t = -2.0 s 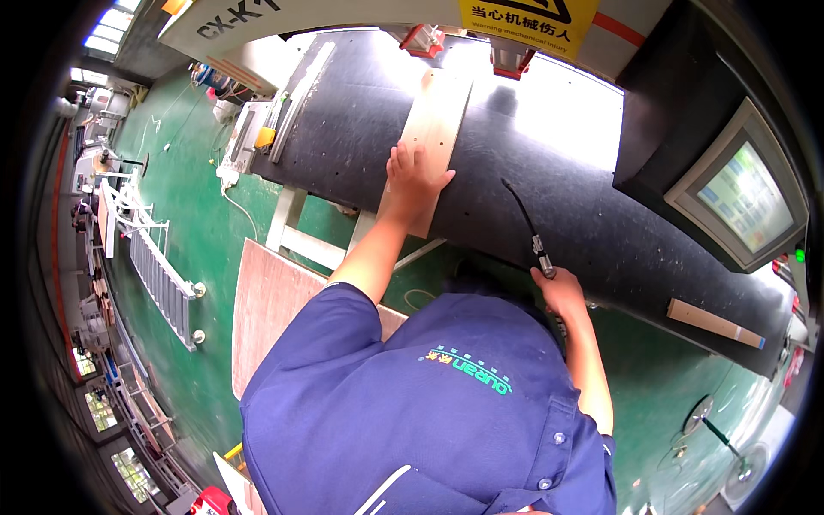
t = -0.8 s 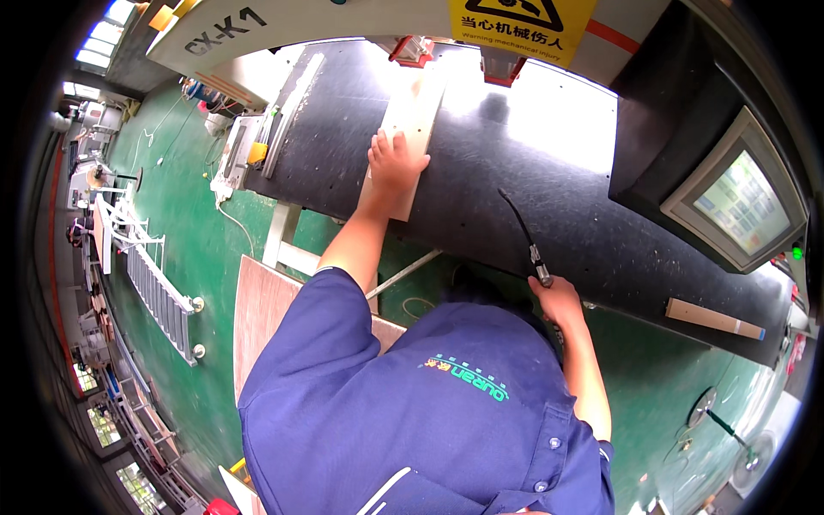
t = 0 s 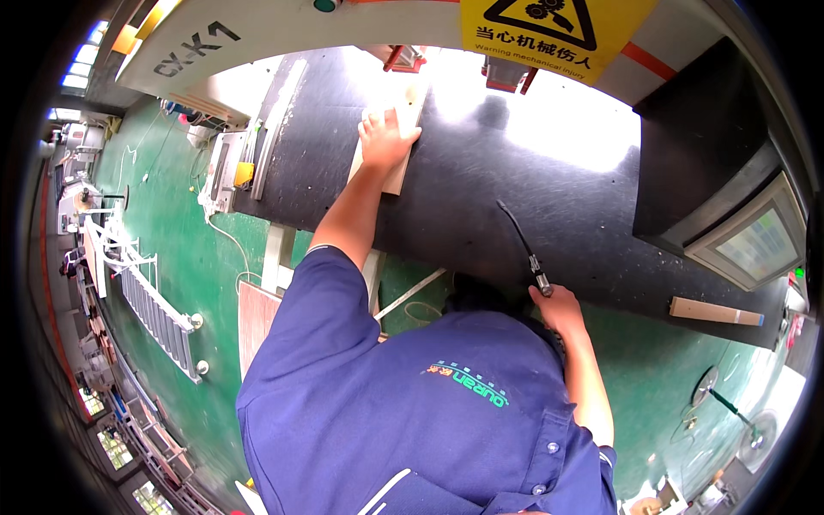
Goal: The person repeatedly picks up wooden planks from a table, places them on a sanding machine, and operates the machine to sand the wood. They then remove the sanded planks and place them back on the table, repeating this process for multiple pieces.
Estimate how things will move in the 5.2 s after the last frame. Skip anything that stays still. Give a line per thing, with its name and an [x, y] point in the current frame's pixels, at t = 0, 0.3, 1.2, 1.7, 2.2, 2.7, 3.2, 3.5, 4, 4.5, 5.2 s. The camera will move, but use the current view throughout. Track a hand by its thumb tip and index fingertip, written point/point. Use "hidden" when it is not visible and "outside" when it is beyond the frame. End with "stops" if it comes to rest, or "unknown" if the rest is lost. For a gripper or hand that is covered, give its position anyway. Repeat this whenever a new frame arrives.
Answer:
air blow gun with long black nozzle: [534, 264] [535, 261] [540, 262] [540, 264] [547, 269] [530, 268] [519, 272] [527, 279] [530, 266] [535, 265] [541, 266]
left hand: [418, 131]/[388, 104] [419, 132]/[390, 106] [421, 132]/[391, 105] [422, 130]/[398, 99] [411, 107]/[380, 82] [363, 44]/[338, 5] [393, 116]/[375, 91] [418, 148]/[397, 120] [414, 147]/[392, 119] stops
right hand: [532, 288]/[539, 299] [532, 286]/[539, 296] [537, 286]/[543, 299] [537, 288]/[543, 299] [541, 293]/[551, 309] [528, 293]/[540, 308] [518, 298]/[533, 310] [524, 303]/[533, 317] [529, 291]/[539, 301] [534, 287]/[541, 297] [540, 290]/[547, 297]

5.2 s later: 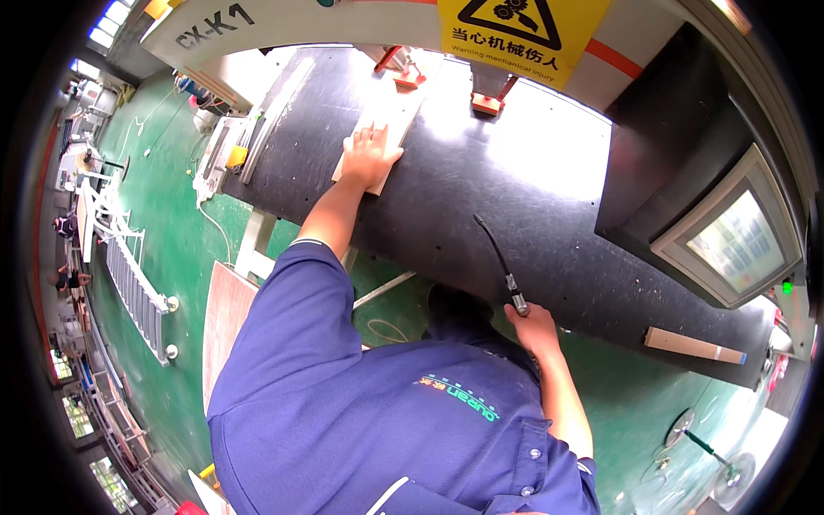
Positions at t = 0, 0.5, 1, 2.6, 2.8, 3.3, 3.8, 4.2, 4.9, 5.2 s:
air blow gun with long black nozzle: [511, 282] [514, 283] [515, 283] [502, 285] [505, 294] [509, 303] [502, 297] [495, 287] [485, 284] [489, 283]
pair of short wooden planks: [381, 134] [384, 126] [385, 125] [387, 121] [384, 122] [385, 129] [391, 139] [396, 139] [395, 145] [392, 144]
left hand: [397, 152]/[382, 123] [397, 151]/[383, 121] [397, 151]/[382, 120] [394, 154]/[376, 123] [391, 153]/[375, 122] [390, 159]/[373, 130] [398, 167]/[381, 140] [413, 154]/[395, 127] [420, 152]/[398, 122] [418, 145]/[395, 116]
right hand: [508, 306]/[515, 316] [511, 307]/[518, 316] [510, 308]/[518, 318] [501, 312]/[508, 323] [504, 318]/[510, 328] [507, 327]/[513, 338] [499, 320]/[505, 332] [492, 311]/[498, 323] stops

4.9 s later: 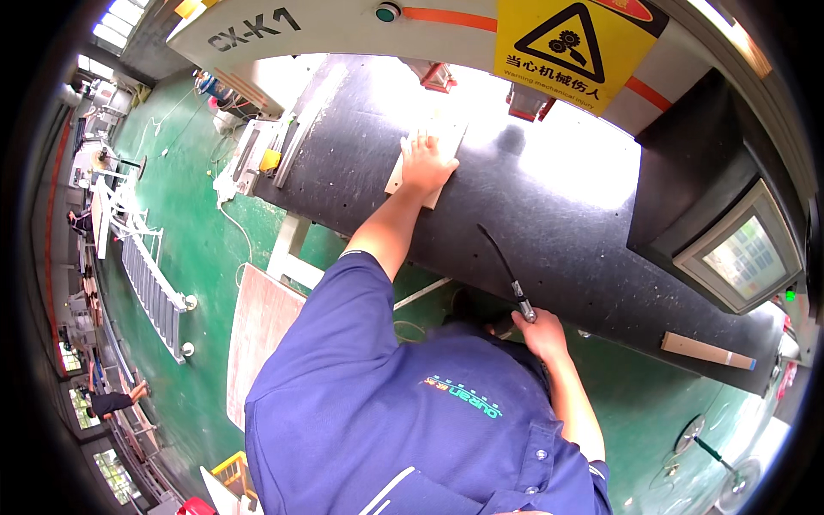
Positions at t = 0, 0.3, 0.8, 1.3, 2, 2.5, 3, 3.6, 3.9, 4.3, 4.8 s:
air blow gun with long black nozzle: [516, 290] [520, 289] [519, 277] [516, 274] [517, 278] [517, 285] [528, 283] [529, 274] stops
left hand: [453, 161]/[432, 132] [452, 155]/[430, 126] [411, 61]/[390, 16] [390, 52]/[389, 18] [441, 189]/[432, 162] [444, 180]/[426, 149] [449, 171]/[430, 137] stops
right hand: [514, 314]/[524, 323] [518, 313]/[529, 322] [517, 302]/[527, 312] [514, 298]/[524, 307] [514, 303]/[525, 312] [516, 310]/[525, 319] [525, 307]/[534, 317] [526, 298]/[535, 307] stops

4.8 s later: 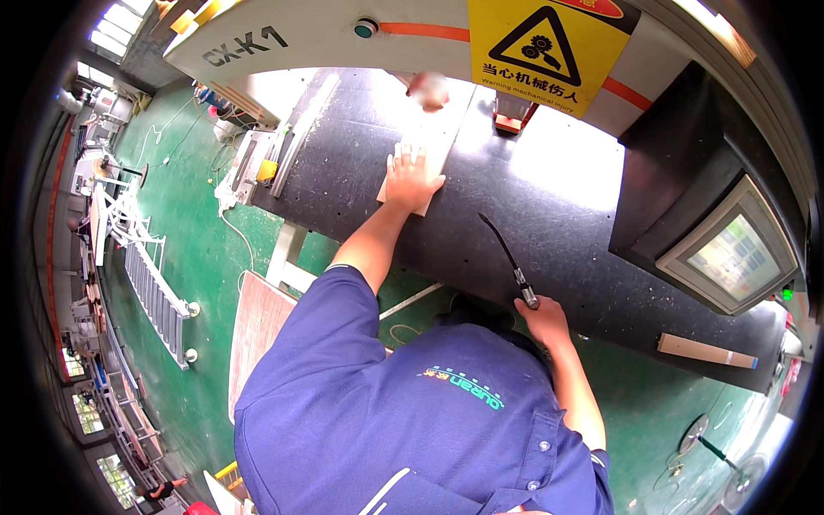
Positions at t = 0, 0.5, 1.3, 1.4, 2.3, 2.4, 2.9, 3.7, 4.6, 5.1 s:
air blow gun with long black nozzle: [520, 277] [519, 277] [518, 279] [517, 279] [536, 285] [541, 283] [525, 295] [511, 308] [528, 313] [553, 327]
pair of short wooden planks: [422, 158] [422, 158] [421, 158] [420, 157] [421, 162] [423, 169] [455, 210] [455, 216] [461, 208] [463, 211]
right hand: [518, 300]/[528, 310] [517, 301]/[526, 310] [516, 302]/[526, 312] [516, 302]/[525, 312] [528, 307]/[534, 319] [533, 307]/[539, 320] [519, 318]/[525, 330] [505, 331]/[516, 345] [524, 337]/[532, 347] [550, 350]/[557, 356]

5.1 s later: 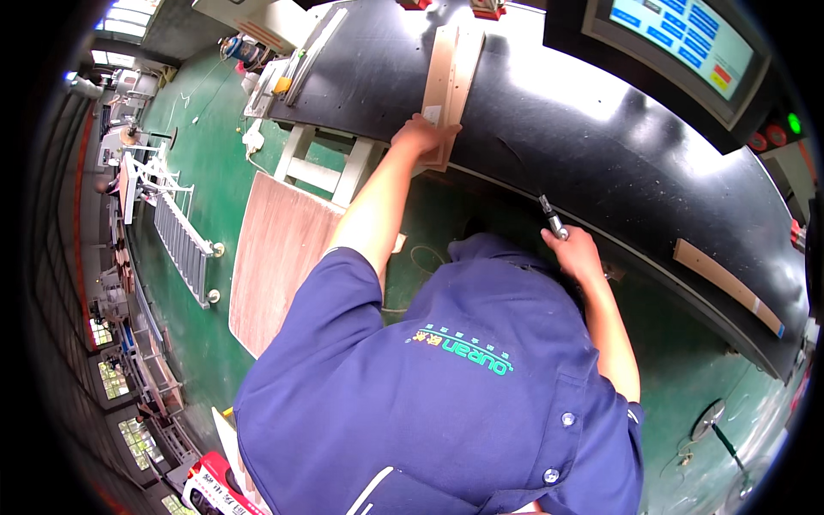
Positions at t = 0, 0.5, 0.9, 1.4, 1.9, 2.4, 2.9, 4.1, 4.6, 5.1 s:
air blow gun with long black nozzle: [547, 209] [555, 237] [542, 241] [402, 275] [368, 334] [362, 356] [334, 406] [339, 420] [356, 397] [431, 355]
pair of short wooden planks: [448, 93] [457, 96] [425, 159] [297, 380] [368, 482] [354, 504] [345, 510] stops
pair of long narrow wooden planks: hidden hidden hidden outside outside outside outside outside [306, 501] [283, 387]
left hand: [454, 133]/[417, 121] [451, 153]/[420, 138] [448, 216]/[419, 210] [362, 375]/[353, 381] [403, 449]/[416, 456] [363, 480]/[380, 484] [352, 483]/[366, 491] outside/[377, 513] [353, 493]/[348, 491] [346, 422]/[330, 419]
right hand: [544, 232]/[555, 246] [552, 263]/[557, 275] [538, 266]/[553, 279] [421, 292]/[438, 293] [391, 338]/[400, 326] [381, 359]/[384, 349] [349, 407]/[349, 404] [355, 417]/[352, 417] [381, 402]/[385, 401] [440, 371]/[456, 373]

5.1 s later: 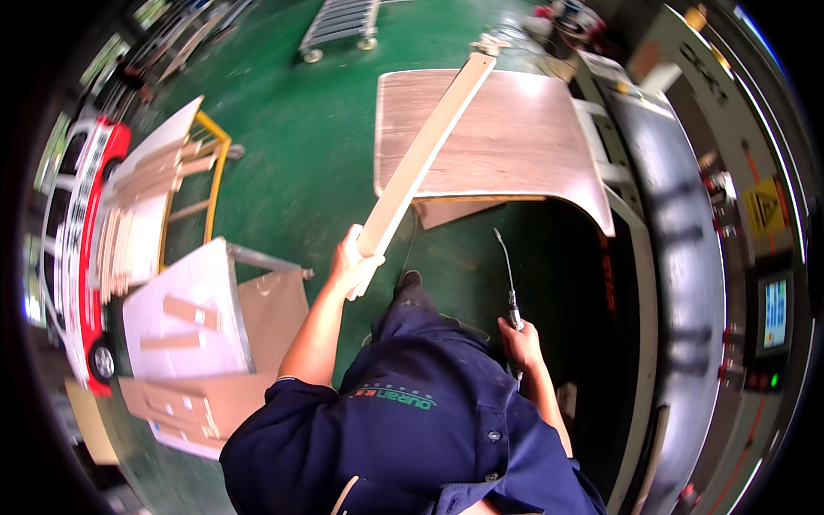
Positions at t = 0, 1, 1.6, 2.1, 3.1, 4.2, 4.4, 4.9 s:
air blow gun with long black nozzle: [512, 304] [621, 299] [636, 294] [636, 289] [633, 291] [623, 303] stops
pair of long narrow wooden planks: [420, 161] [631, 160] [646, 173] [648, 174] [663, 176] [681, 181] [679, 179] [674, 176]
left hand: [380, 258]/[365, 235] [575, 173]/[576, 155] [593, 197]/[600, 173] [600, 196]/[606, 164] [610, 191]/[612, 161] [631, 188]/[629, 160] [630, 188]/[629, 160] [624, 185]/[630, 163]
right hand: [500, 321]/[507, 336] [608, 297]/[598, 311] [624, 296]/[618, 309] [623, 292]/[617, 307] [621, 293]/[616, 308] [614, 304]/[604, 318] stops

